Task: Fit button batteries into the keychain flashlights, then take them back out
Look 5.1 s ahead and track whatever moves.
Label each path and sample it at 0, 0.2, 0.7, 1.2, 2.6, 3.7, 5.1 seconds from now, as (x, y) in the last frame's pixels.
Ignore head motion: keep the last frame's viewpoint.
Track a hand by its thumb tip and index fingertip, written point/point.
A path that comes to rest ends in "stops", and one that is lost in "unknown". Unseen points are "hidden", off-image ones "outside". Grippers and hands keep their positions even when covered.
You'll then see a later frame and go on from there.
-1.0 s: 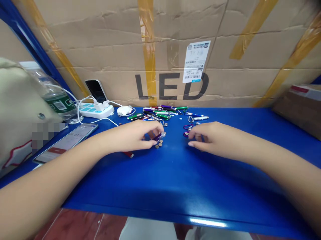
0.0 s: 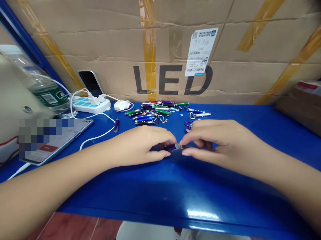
purple keychain flashlight: (171, 147) (171, 148) (169, 143) (160, 124) (159, 122) (164, 134) (159, 124)
silver button battery: (181, 114) (181, 114) (181, 114) (181, 114) (181, 114) (170, 134) hidden
left hand: (168, 152)/(173, 151) (168, 153)/(173, 151) (166, 146)/(170, 144) (158, 129)/(163, 126) (157, 127)/(161, 123) (161, 137)/(165, 135) (160, 129)/(161, 126)
right hand: (185, 150)/(183, 148) (183, 149)/(180, 147) (179, 146)/(175, 136) (168, 152)/(164, 152) (185, 114)/(185, 115) (169, 134)/(179, 134) (169, 118)/(168, 117)

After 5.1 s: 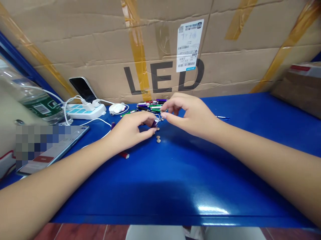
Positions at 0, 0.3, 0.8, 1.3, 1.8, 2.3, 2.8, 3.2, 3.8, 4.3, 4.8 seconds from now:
purple keychain flashlight: (154, 123) (154, 124) (153, 121) (154, 121) (154, 123) (155, 124) (155, 125) (156, 127) (157, 122) (156, 121) (156, 116)
purple carabiner clip: (187, 126) (187, 126) (187, 126) (187, 126) (186, 125) (184, 110) (186, 131) stops
left hand: (156, 128)/(157, 124) (155, 128)/(157, 125) (155, 126)/(154, 123) (155, 127)/(156, 122) (156, 128)/(155, 124) (157, 129)/(157, 126) (158, 131)/(159, 126) (158, 132)/(161, 127) (159, 128)/(159, 126) (158, 124)/(160, 122) (157, 121)/(158, 119)
right hand: (163, 115)/(162, 115) (159, 122)/(156, 120) (199, 122)/(201, 121) (191, 127)/(189, 124) (188, 124)/(188, 124) (186, 109)/(183, 112) (181, 118)/(177, 123) (169, 115)/(169, 118) (164, 115)/(165, 117) (167, 115)/(171, 120) (165, 103)/(171, 118)

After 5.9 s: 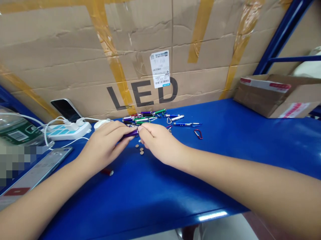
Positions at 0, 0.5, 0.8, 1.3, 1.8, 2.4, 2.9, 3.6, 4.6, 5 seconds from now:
purple keychain flashlight: (132, 133) (134, 137) (135, 138) (132, 134) (133, 137) (132, 142) (127, 136) (135, 140) (133, 139) (129, 132)
purple carabiner clip: (162, 143) (162, 143) (162, 143) (162, 143) (163, 141) (150, 146) (140, 141) (142, 132) stops
silver flashlight end cap: (139, 130) (141, 133) (142, 134) (141, 129) (140, 133) (139, 140) (130, 132) (140, 137) (139, 135) (134, 129)
left hand: (130, 138)/(136, 131) (137, 139)/(140, 137) (137, 140)/(141, 134) (136, 135)/(139, 130) (138, 138)/(142, 135) (143, 141)/(140, 145) (138, 135)/(135, 140) (142, 139)/(141, 145) (139, 138)/(140, 140) (134, 132)/(137, 132)
right hand: (140, 127)/(144, 139) (139, 132)/(145, 139) (138, 129)/(145, 139) (157, 135)/(163, 137) (167, 142)/(170, 145) (149, 143)/(151, 145) (140, 143)/(143, 137) (143, 135)/(147, 130) (144, 131)/(147, 135) (144, 131)/(148, 134)

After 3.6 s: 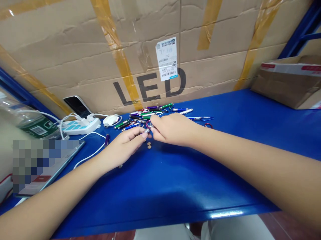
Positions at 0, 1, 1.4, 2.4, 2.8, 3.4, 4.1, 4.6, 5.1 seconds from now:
purple keychain flashlight: (142, 133) (140, 133) (136, 126) hidden hidden hidden hidden hidden hidden
purple keychain flashlight: (107, 140) (107, 140) (107, 140) (104, 141) (115, 145) (131, 134) (138, 138) (137, 136) (135, 138)
silver flashlight end cap: (147, 131) (146, 128) (141, 123) hidden hidden hidden hidden hidden hidden
left hand: (149, 132)/(148, 139) (146, 132)/(148, 134) (141, 126)/(144, 126) (107, 142)/(111, 142) (119, 145)/(123, 144) (139, 136)/(137, 134) (145, 142)/(146, 139) (142, 138)/(144, 135) (143, 139)/(145, 137)
right hand: (150, 129)/(154, 124) (151, 125)/(155, 129) (152, 125)/(155, 128) (158, 133)/(152, 135) (155, 136)/(155, 138) (157, 140)/(153, 141) (145, 134)/(145, 134) (173, 120)/(173, 121) (171, 128)/(169, 129)

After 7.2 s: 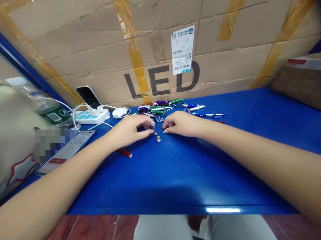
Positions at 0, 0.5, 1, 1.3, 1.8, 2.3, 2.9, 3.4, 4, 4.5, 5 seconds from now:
silver button battery: (158, 137) (158, 137) (158, 137) (158, 137) (158, 137) (158, 132) (159, 125) (153, 124) hidden hidden hidden
right hand: (167, 131)/(162, 130) (172, 131)/(168, 133) unknown

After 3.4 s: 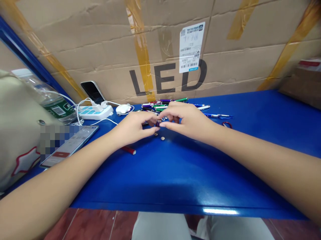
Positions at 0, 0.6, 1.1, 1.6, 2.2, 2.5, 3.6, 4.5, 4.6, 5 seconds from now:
purple keychain flashlight: (154, 123) (153, 122) (153, 123) (154, 123) (155, 123) (156, 123) (159, 125) (162, 122) (163, 122) (158, 117)
silver flashlight end cap: hidden hidden hidden hidden (164, 119) (167, 118) (168, 122) (170, 123) (170, 123) (166, 115)
left hand: (158, 128)/(159, 127) (158, 128)/(157, 125) (157, 128)/(157, 125) (157, 128)/(157, 125) (156, 128)/(157, 127) (156, 128)/(159, 125) (158, 129)/(165, 124) (157, 123)/(163, 120) (157, 122)/(162, 120) (157, 120)/(162, 116)
right hand: (162, 123)/(158, 120) (170, 122)/(165, 123) (173, 124)/(171, 125) (163, 131)/(160, 129) (169, 119)/(162, 121) (171, 119)/(161, 110) (172, 120)/(164, 121) (172, 122)/(168, 116) (173, 123)/(169, 117) (167, 115)/(167, 116)

